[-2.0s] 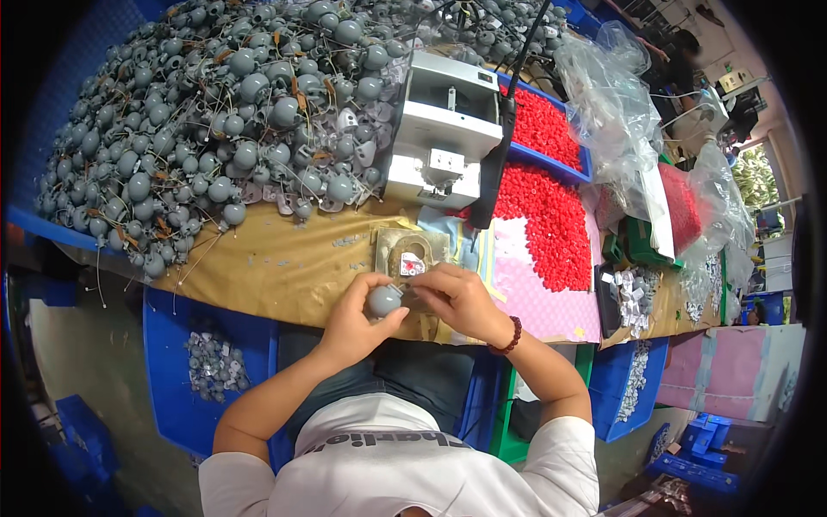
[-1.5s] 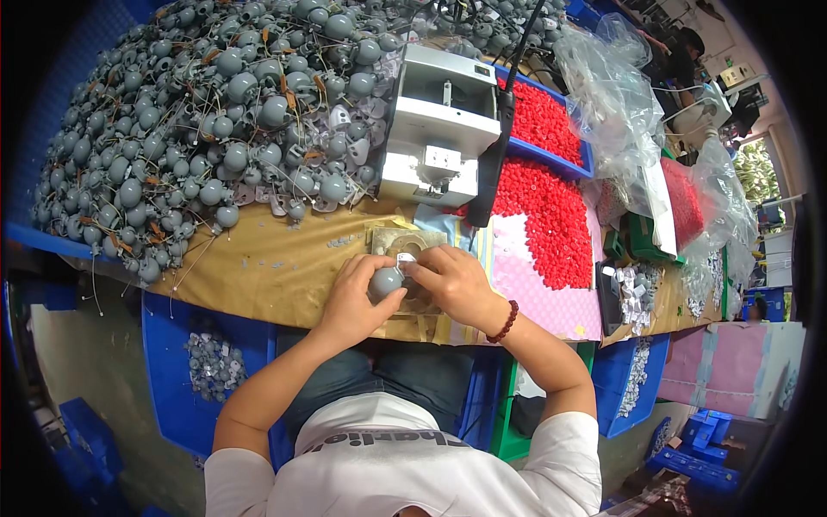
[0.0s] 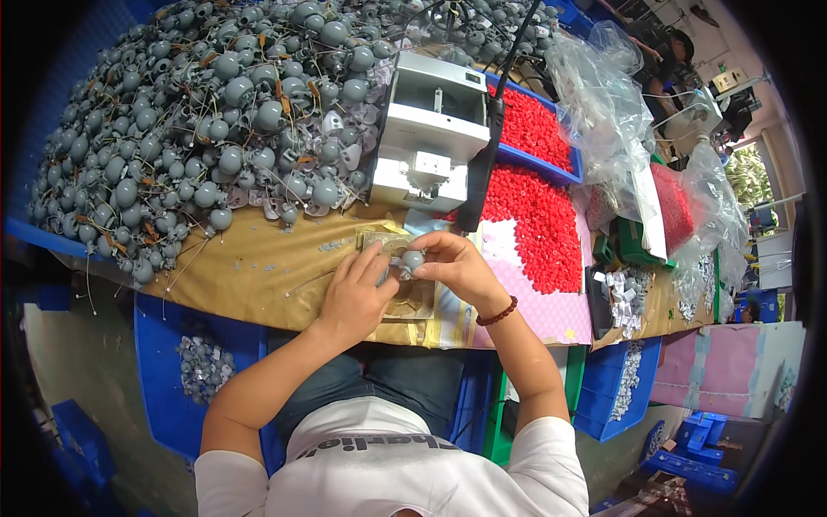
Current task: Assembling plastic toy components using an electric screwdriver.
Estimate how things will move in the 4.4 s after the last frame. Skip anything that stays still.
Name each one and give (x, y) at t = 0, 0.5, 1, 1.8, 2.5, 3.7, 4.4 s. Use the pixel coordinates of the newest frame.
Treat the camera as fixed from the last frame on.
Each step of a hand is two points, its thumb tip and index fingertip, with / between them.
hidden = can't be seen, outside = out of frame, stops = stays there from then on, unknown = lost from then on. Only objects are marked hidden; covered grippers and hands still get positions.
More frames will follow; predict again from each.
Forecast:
black electric screwdriver: (482, 165) (482, 165) (482, 165) (560, 137) (469, 174) (467, 225) (484, 167)
left hand: (384, 293)/(388, 282) (378, 293)/(390, 278) (391, 280)/(394, 257) stops
right hand: (416, 274)/(409, 250) (411, 271)/(394, 252) (407, 269)/(395, 239) (483, 135)/(544, 96) (409, 204)/(431, 172) (395, 255)/(406, 244) (431, 248)/(434, 227)

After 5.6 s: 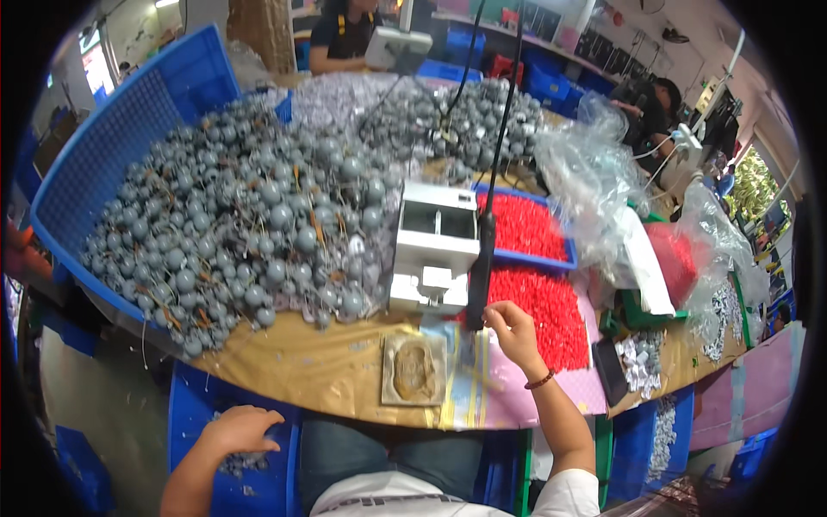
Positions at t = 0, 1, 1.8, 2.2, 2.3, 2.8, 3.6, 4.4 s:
small white toy plate: hidden hidden hidden hidden hidden (372, 322) (404, 346) (415, 363)
tiny red plastic insert: hidden hidden hidden hidden hidden (464, 364) (460, 362) (447, 362)
left hand: (285, 436)/(288, 415) (369, 334)/(376, 326) (372, 335)/(376, 325) (357, 333)/(367, 321) (356, 333)/(365, 322) (359, 341)/(370, 329) (394, 360)/(403, 338) (412, 374)/(407, 366)
right hand: (487, 313)/(486, 309) (499, 335)/(496, 325) (506, 320)/(505, 311) (631, 201)/(634, 178) (659, 178)/(660, 156) (469, 365)/(469, 362) (461, 366)/(462, 364) (446, 365)/(452, 361)

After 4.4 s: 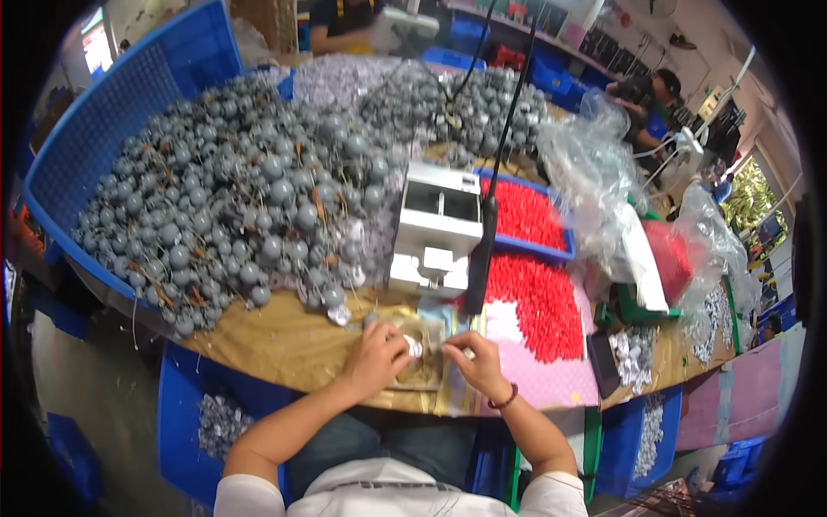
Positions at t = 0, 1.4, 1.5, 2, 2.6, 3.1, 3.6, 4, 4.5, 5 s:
gray toy ball piece with cords: hidden (342, 292) (330, 295) (347, 312) (383, 382) (389, 381) (405, 354) (414, 348) (419, 344) (418, 338)
tiny red plastic insert: (445, 346) (410, 346) (411, 346) (411, 346) (411, 346) hidden hidden hidden hidden hidden
left hand: (409, 358)/(404, 349) (347, 302)/(347, 297) (336, 308)/(335, 303) (351, 341)/(344, 312) (398, 386)/(398, 359) (404, 386)/(397, 369) (402, 375)/(413, 348) (403, 364)/(410, 349) stops
right hand: (444, 350)/(450, 345) (410, 340)/(410, 325) (394, 320)/(391, 308) (381, 295)/(378, 284) (424, 360)/(415, 346) (424, 369)/(418, 355) (445, 362)/(431, 345) (447, 346)/(444, 331) (434, 334)/(436, 319) (422, 348)/(425, 338)

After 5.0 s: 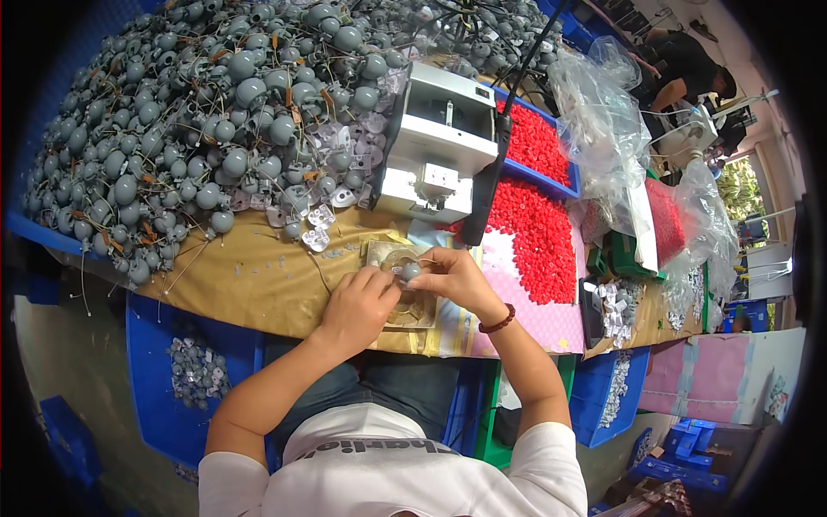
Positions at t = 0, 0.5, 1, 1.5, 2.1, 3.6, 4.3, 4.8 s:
black electric screwdriver: (486, 181) (486, 181) (486, 181) (500, 170) (485, 110) (479, 248) (490, 190) (486, 179)
left hand: (385, 302)/(394, 288) (387, 303)/(392, 291) (396, 287)/(398, 270) stops
right hand: (410, 282)/(412, 269) (403, 280)/(420, 265) (402, 277)/(414, 249) (482, 185)/(513, 164) (444, 117)/(469, 101) (407, 265)/(415, 262) (473, 237)/(490, 217) (411, 241)/(407, 241)

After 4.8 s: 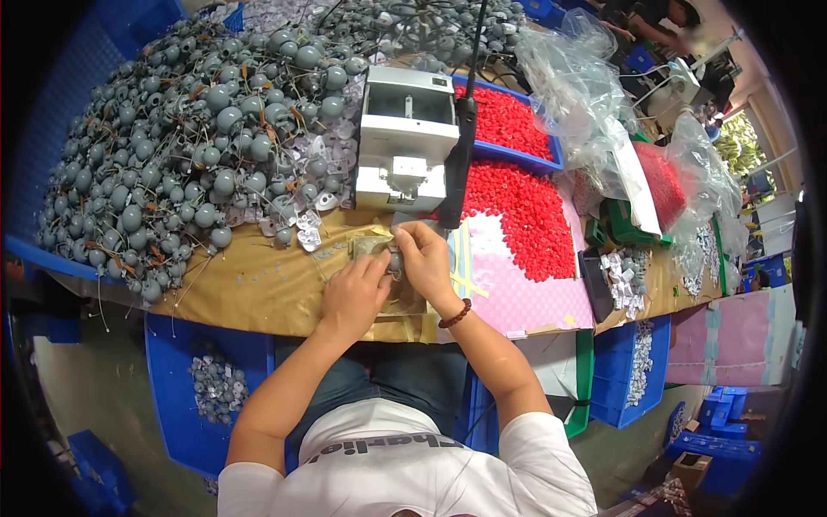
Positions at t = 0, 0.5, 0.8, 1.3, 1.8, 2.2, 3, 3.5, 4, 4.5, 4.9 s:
gray toy ball piece with cords: (393, 262) (349, 306) hidden hidden hidden hidden hidden hidden hidden hidden hidden
gray toy ball piece with cords: hidden hidden hidden hidden hidden hidden (299, 77) (332, 201) (317, 280) (366, 310) (366, 308)
small white toy plate: hidden hidden hidden (315, 255) (366, 274) (391, 271) (391, 270) (385, 269) stops
tiny red plastic insert: hidden hidden hidden (498, 228) (449, 256) (393, 268) (390, 272) (382, 273) hidden hidden hidden
left hand: (386, 282)/(385, 256) (336, 323)/(342, 298) (259, 322)/(258, 299) (308, 273)/(315, 260) (357, 287)/(359, 271) (386, 281)/(392, 251) (286, 63)/(288, 58) (322, 185)/(337, 162) (334, 248)/(335, 228) (384, 316)/(377, 290) (379, 311)/(375, 286)
right hand: (394, 232)/(392, 233) (437, 237)/(432, 227) (510, 234)/(510, 230) (497, 235)/(497, 231) (450, 263)/(450, 259) (401, 274)/(404, 269) (395, 280)/(393, 262) (400, 236)/(394, 216) (346, 240)/(338, 225) (399, 287)/(390, 272) (407, 294)/(394, 277)

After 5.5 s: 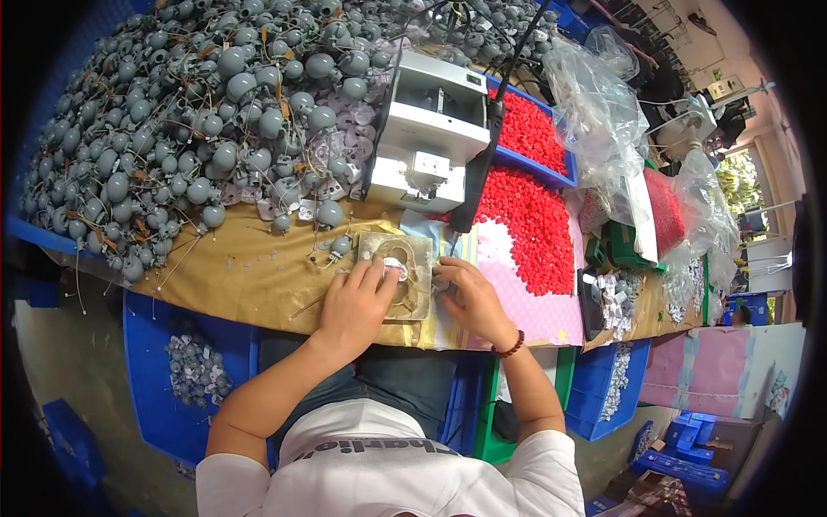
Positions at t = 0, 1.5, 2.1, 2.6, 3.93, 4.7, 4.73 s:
black electric screwdriver: (478, 168) (478, 168) (549, 137) (487, 141) (483, 250) (498, 183) (492, 180)
left hand: (379, 296)/(391, 272) (390, 280)/(396, 252) (390, 279)/(390, 257) stops
right hand: (445, 291)/(445, 272) (463, 199)/(480, 177) (487, 130)/(525, 98) (430, 157)/(460, 112) (400, 266)/(431, 213) (481, 202)/(503, 181) (477, 213)/(499, 188)

